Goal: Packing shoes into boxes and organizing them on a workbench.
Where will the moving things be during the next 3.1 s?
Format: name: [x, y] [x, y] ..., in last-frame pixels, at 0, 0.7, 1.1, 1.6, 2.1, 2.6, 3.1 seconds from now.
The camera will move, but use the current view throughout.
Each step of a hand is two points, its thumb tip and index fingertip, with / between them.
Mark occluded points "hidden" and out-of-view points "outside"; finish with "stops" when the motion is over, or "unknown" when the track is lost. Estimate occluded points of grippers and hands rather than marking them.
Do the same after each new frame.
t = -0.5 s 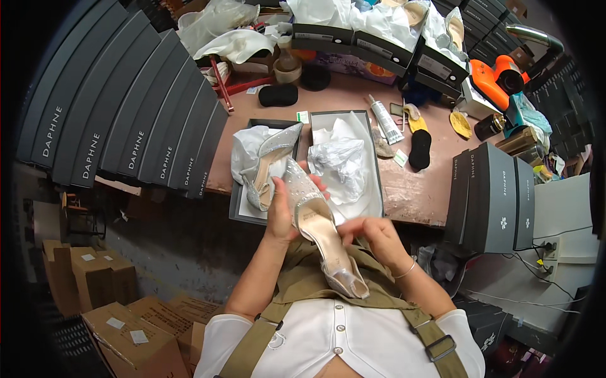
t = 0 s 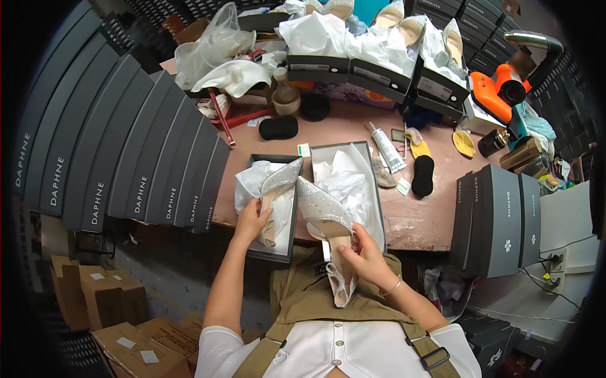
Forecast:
silver rhinestone high-heeled shoe: [333, 236] [371, 247] [374, 259] [375, 259] [371, 257] [372, 245] [361, 246]
silver rhinestone high-heeled shoe: [274, 197] [306, 250] [305, 260] [299, 260] [296, 256] [294, 246] [309, 248]
left hand: [270, 210]/[261, 201] [300, 270]/[300, 243] [301, 277]/[301, 251] [294, 276]/[291, 251] [291, 273]/[287, 250] [286, 264]/[285, 245] [294, 254]/[311, 261]
right hand: [341, 247]/[342, 225] [376, 259]/[373, 238] [381, 268]/[380, 243] [384, 268]/[388, 242] [382, 268]/[383, 245] [380, 258]/[385, 232] [369, 252]/[356, 251]

